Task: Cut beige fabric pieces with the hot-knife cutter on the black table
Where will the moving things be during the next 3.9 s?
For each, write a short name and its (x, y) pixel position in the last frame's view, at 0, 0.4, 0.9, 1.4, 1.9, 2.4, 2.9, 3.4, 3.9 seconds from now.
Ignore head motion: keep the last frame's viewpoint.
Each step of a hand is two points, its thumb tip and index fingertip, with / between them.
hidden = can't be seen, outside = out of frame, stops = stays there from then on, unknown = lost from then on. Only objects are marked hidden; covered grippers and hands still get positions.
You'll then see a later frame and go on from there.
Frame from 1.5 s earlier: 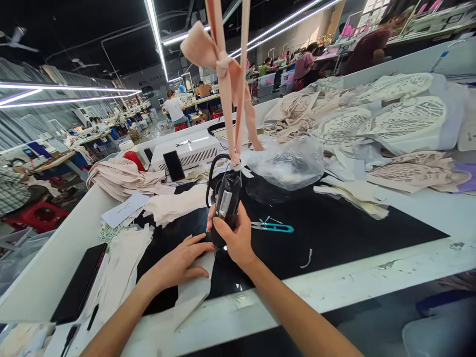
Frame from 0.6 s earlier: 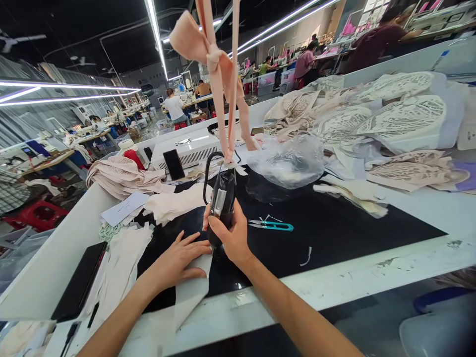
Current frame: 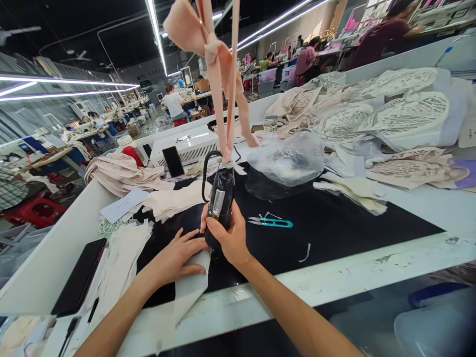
black hot-knife cutter: (219, 202) (216, 206) (214, 211) (218, 205) (222, 208) (232, 210) (232, 215) (222, 200) (204, 196)
white curved cutting template: (196, 271) (196, 272) (196, 273) (201, 263) (209, 265) (215, 264) (214, 267) (213, 268) (207, 269)
beige fabric piece: (187, 294) (187, 295) (188, 298) (199, 288) (195, 286) (194, 298) (194, 301) (196, 292) (192, 288)
left hand: (203, 272)/(211, 252) (203, 272)/(214, 247) (204, 272)/(213, 248) (197, 279)/(204, 272) (191, 261)/(203, 253) (198, 253)/(205, 247) (196, 257)/(202, 252) (195, 258)/(202, 254) (192, 257)/(200, 253)
right hand: (203, 216)/(209, 208) (200, 220)/(205, 212) (199, 226)/(204, 217) (194, 223)/(207, 208) (201, 221)/(208, 206) (209, 225)/(218, 206) (211, 225)/(222, 206) (201, 213)/(210, 198) (185, 207)/(194, 195)

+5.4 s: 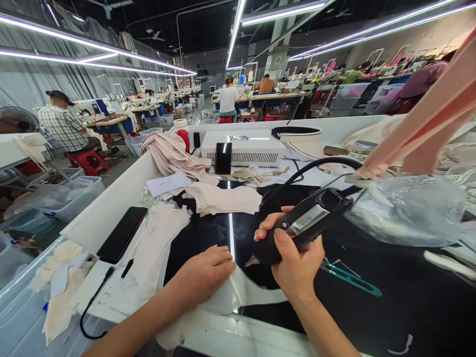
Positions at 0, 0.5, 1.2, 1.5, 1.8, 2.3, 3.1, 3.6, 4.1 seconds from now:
black hot-knife cutter: (305, 224) (298, 229) (300, 231) (306, 236) (325, 241) (347, 261) (350, 259) (352, 267) (348, 262)
white curved cutting template: (244, 290) (244, 290) (244, 289) (245, 289) (246, 291) (254, 294) stops
beige fabric piece: (222, 299) (228, 304) (227, 306) (228, 307) (228, 305) (204, 280) stops
left hand: (231, 271)/(236, 268) (235, 281)/(239, 281) (231, 283)/(243, 281) (232, 284)/(244, 282) (230, 283)/(242, 283) (249, 295)/(256, 293) (244, 300)/(256, 299) (239, 297)/(258, 299) (244, 303)/(257, 302)
right hand: (269, 223)/(280, 212) (268, 229)/(279, 216) (266, 230)/(278, 219) (270, 235)/(282, 224) (285, 238)/(297, 226) (302, 258)/(313, 239) (303, 257)/(314, 241) (305, 264)/(313, 245) (304, 259)/(312, 240)

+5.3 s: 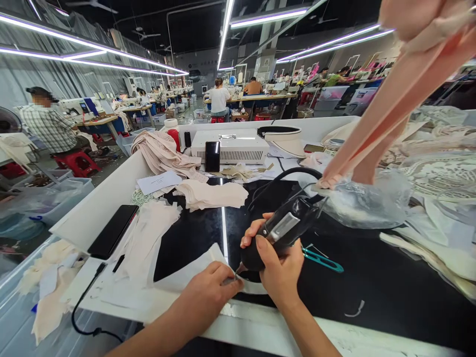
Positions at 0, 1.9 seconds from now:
beige fabric piece: (193, 269) (221, 195)
left hand: (233, 290)/(243, 284) (197, 187)/(202, 184)
right hand: (255, 231)/(265, 219) (239, 182)/(236, 181)

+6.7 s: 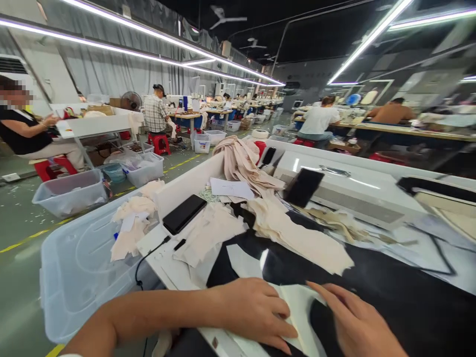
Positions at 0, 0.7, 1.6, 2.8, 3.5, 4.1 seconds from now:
white curved cutting template: (299, 309) (298, 323) (302, 325) (302, 323) stops
beige fabric piece: (251, 272) (248, 278) (252, 287) stops
left hand: outside/(281, 331) outside outside outside outside outside

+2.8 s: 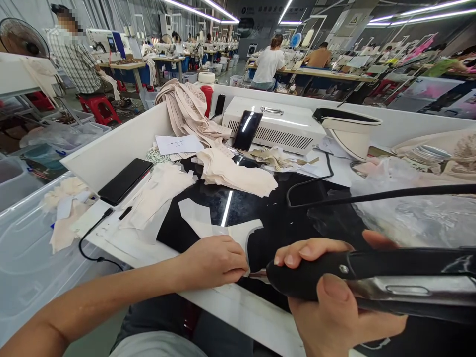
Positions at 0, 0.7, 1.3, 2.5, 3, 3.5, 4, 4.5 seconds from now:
black hot-knife cutter: (379, 281) (381, 281) (378, 278) (379, 275) (385, 276) (399, 288) (448, 259) (375, 224)
white curved cutting template: (242, 236) (241, 235) (241, 235) (241, 234) (241, 234) (244, 240) (244, 252) (239, 253)
beige fabric piece: (206, 226) (206, 225) (205, 224) (205, 224) (205, 223) (205, 224) (200, 225) (197, 224)
left hand: (245, 270)/(244, 273) (239, 262)/(243, 270) (241, 268)/(242, 271) (243, 268)/(242, 271) (243, 269)/(243, 272) (239, 272)/(245, 268) (240, 270)/(243, 269) (253, 252)/(258, 251)
right hand: (316, 254)/(366, 230) (316, 254)/(365, 234) (314, 251)/(366, 233) (317, 249)/(366, 231) (318, 250)/(369, 231) (314, 264)/(357, 242) (369, 230)/(422, 226) (329, 211)/(359, 204)

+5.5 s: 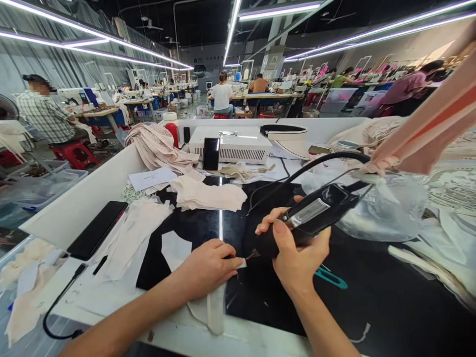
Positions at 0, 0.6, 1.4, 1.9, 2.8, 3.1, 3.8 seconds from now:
left hand: (236, 270)/(239, 264) (235, 270)/(241, 264) (235, 268)/(242, 263) (231, 272)/(238, 272) (222, 265)/(227, 270) (221, 267)/(229, 268) (223, 268)/(230, 267)
right hand: (270, 215)/(293, 202) (270, 214)/(289, 204) (272, 216)/(294, 204) (270, 220)/(293, 207) (271, 217)/(296, 208) (269, 214)/(295, 202) (260, 212)/(285, 200)

